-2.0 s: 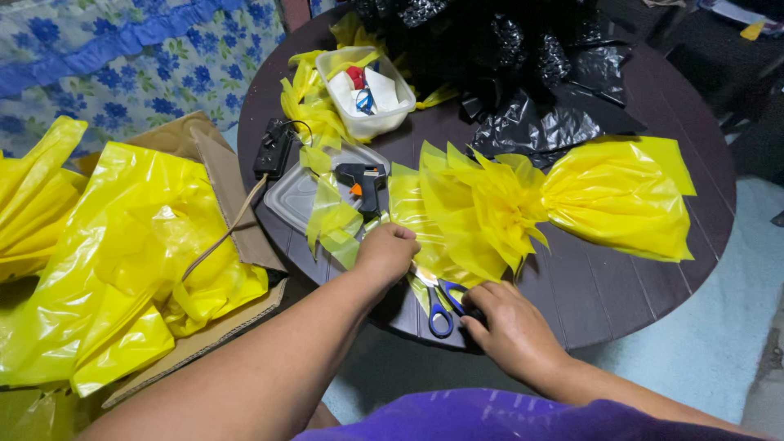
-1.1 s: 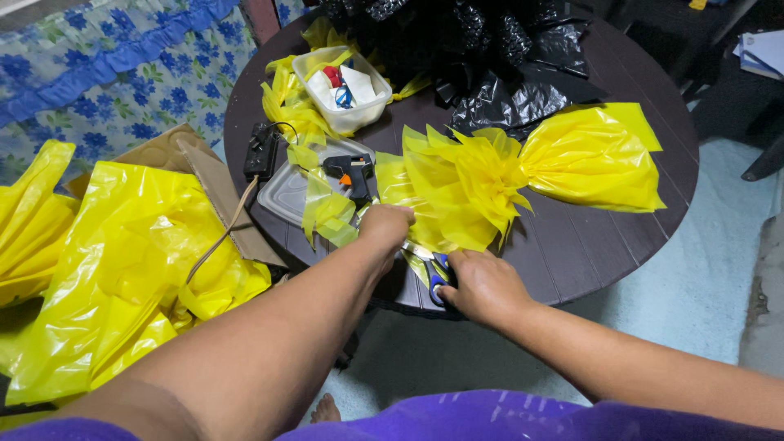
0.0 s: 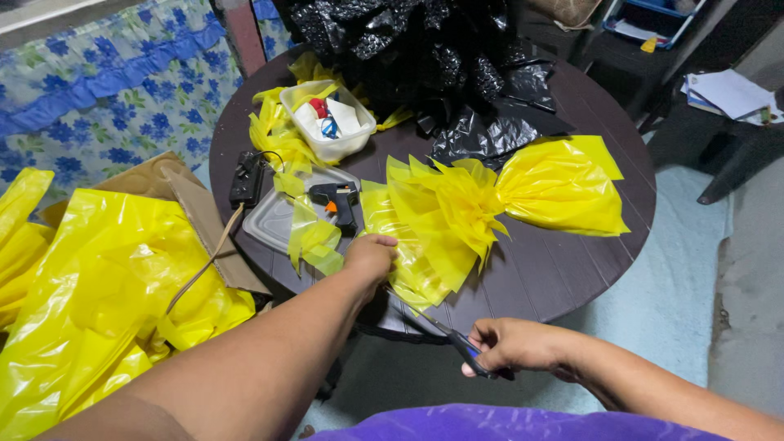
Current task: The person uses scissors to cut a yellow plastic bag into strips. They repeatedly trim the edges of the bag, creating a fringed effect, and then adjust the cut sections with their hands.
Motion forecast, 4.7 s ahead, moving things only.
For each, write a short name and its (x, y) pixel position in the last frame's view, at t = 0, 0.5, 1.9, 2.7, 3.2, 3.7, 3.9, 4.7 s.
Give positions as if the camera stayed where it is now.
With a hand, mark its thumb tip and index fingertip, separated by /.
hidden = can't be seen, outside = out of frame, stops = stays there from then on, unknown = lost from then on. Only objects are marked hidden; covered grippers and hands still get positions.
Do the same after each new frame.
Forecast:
blue-and-black handled scissors: (451, 336) (460, 322) (437, 302) (433, 296) (428, 297) (422, 291) (421, 288) (411, 281)
left hand: (395, 254)/(395, 244) (401, 266)/(377, 249) (402, 266)/(376, 247) (403, 267)/(376, 247) (402, 266)/(376, 245) (403, 266)/(377, 245) (397, 254)/(378, 244) (382, 239)/(362, 223)
right hand: (465, 375)/(476, 358) (480, 331)/(484, 356) (454, 300)/(455, 329) (449, 295)/(452, 325) (434, 294)/(441, 318) (426, 286)/(430, 309) (426, 287)/(428, 310) (420, 275)/(420, 305)

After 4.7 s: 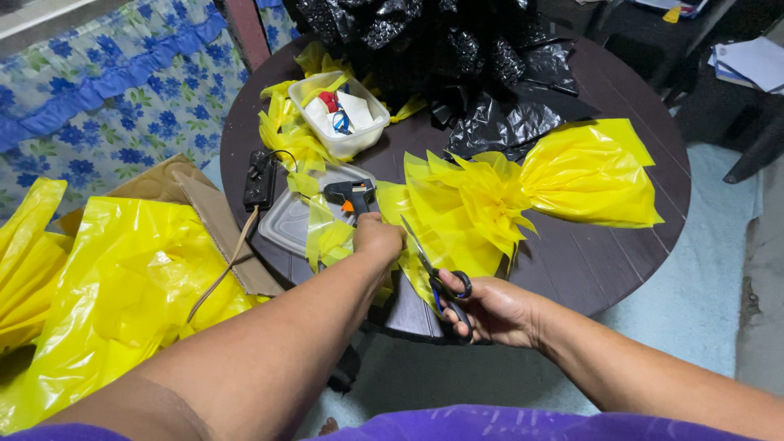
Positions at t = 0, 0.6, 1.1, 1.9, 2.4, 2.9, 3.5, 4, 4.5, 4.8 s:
blue-and-black handled scissors: (436, 279) (426, 270) (430, 269) (415, 260) (408, 253) (405, 244) (404, 231) (378, 240) (386, 266) (426, 268)
small yellow plastic strip: hidden hidden hidden hidden hidden hidden (391, 189) (254, 180) (252, 277) (252, 277)
left hand: (402, 233)/(381, 216) (404, 229)/(383, 212) (398, 211)/(377, 197) (398, 219)/(390, 201) (398, 216)/(390, 199) (398, 214)/(390, 196) (402, 215)/(396, 199) (272, 202)/(261, 184) (210, 247)/(183, 228) (309, 216)/(298, 191)
right hand: (446, 273)/(446, 304) (436, 259)/(436, 292) (438, 266)/(438, 290) (421, 252)/(419, 281) (413, 238)/(411, 270) (407, 226)/(406, 260) (406, 219)/(406, 249) (376, 249)/(389, 270) (384, 283)/(398, 294) (433, 295)/(450, 300)

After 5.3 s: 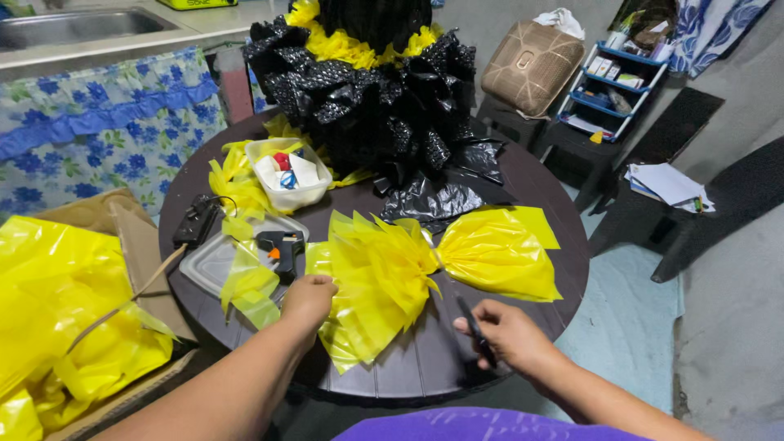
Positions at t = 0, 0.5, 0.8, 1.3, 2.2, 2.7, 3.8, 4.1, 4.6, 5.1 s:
tied yellow plastic bag bundle with fringe: (432, 261) (435, 269) (437, 261) (433, 268) (447, 269) (449, 267) (447, 261) (446, 261) (443, 263) (442, 256)
left hand: (336, 287)/(333, 284) (331, 282)/(328, 277) (328, 276)/(325, 274) (333, 253)/(326, 263) (439, 285)/(429, 282) (432, 274)/(427, 269) (424, 247)/(427, 234) (376, 234)/(373, 226) (378, 242)/(362, 230) (369, 240)/(357, 238)
right hand: (462, 323)/(475, 332) (483, 359)/(500, 344) (470, 303)/(485, 301) (415, 239)/(434, 234) (447, 266)/(456, 268) (451, 260)/(456, 264) (437, 205)/(435, 211) (424, 218)/(432, 223) (427, 232)/(427, 229) (432, 227)/(434, 229)

